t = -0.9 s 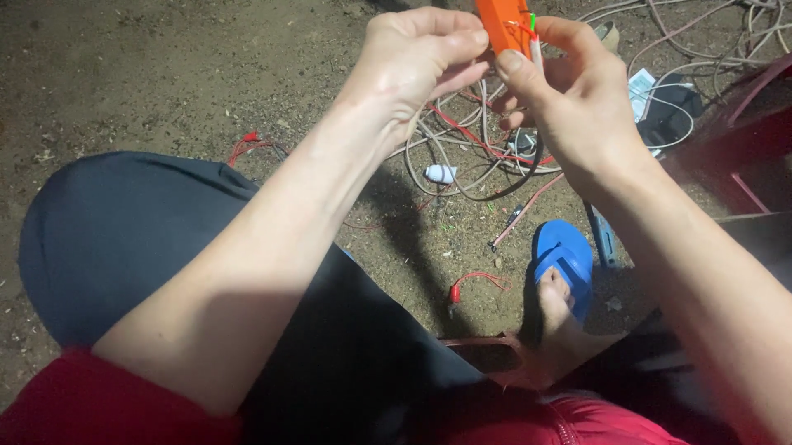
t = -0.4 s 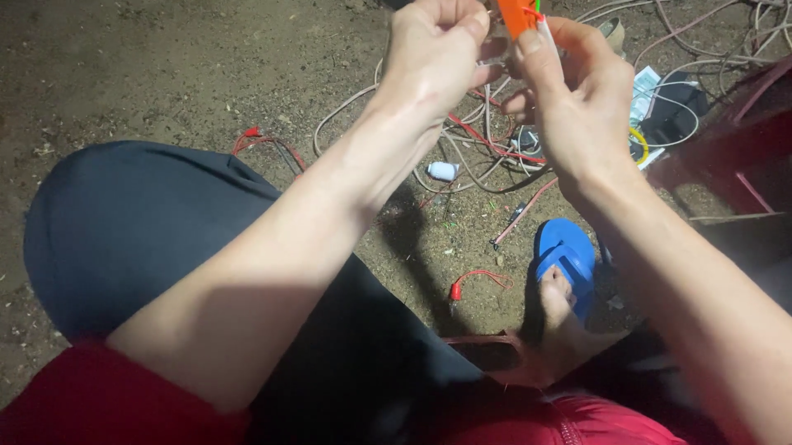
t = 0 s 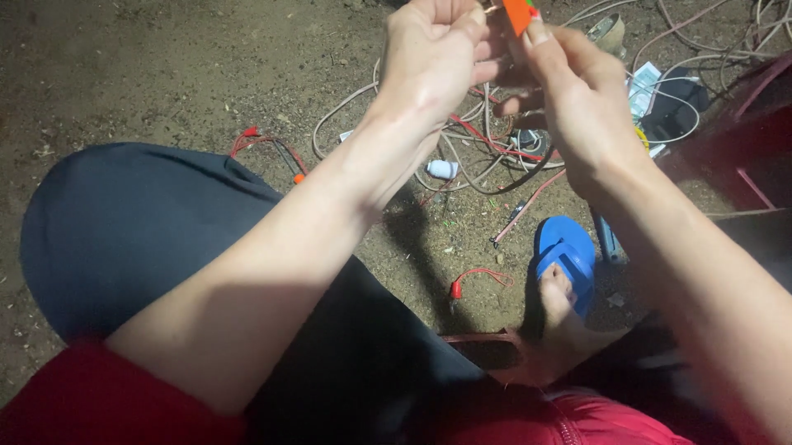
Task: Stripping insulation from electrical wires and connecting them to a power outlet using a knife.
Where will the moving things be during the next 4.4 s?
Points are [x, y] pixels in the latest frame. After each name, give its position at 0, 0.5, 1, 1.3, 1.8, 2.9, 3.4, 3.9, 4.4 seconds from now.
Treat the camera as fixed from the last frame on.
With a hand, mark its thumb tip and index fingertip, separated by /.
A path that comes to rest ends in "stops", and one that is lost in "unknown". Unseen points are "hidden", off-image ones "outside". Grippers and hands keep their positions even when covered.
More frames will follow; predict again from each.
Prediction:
orange power outlet with attached cord: [516, 17] [538, 22] [538, 26] [527, 41] [520, 38] [514, 56] [512, 57] stops
left hand: [486, 12]/[491, 15] [503, 29]/[505, 27] [500, 40]/[503, 37] [490, 55]/[495, 54] [497, 45]/[490, 44] [488, 67]/[486, 75] [485, 67]/[482, 75] [480, 72]/[480, 80] [479, 72]/[481, 83]
right hand: [531, 30]/[512, 30] [514, 38]/[531, 4] [533, 38]/[518, 62] [521, 48]/[506, 62] [516, 40]/[497, 48] [507, 60]/[492, 92] [504, 64]/[489, 111] [498, 74]/[483, 114] [504, 70]/[491, 107]

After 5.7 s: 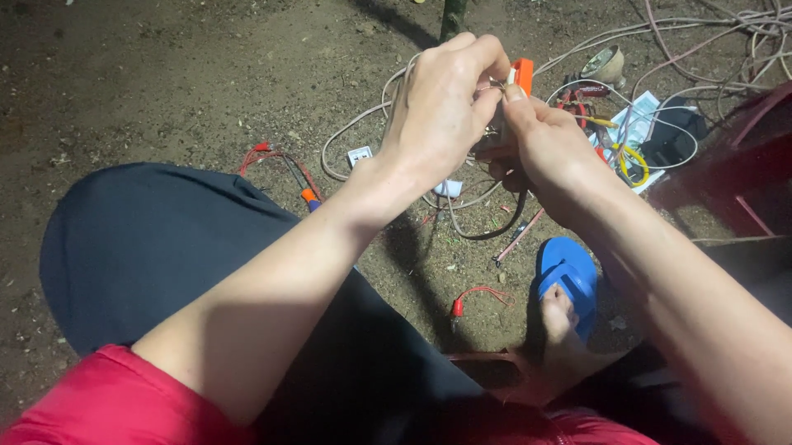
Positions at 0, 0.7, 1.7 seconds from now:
orange power outlet with attached cord: [517, 84] [517, 88] [506, 112]

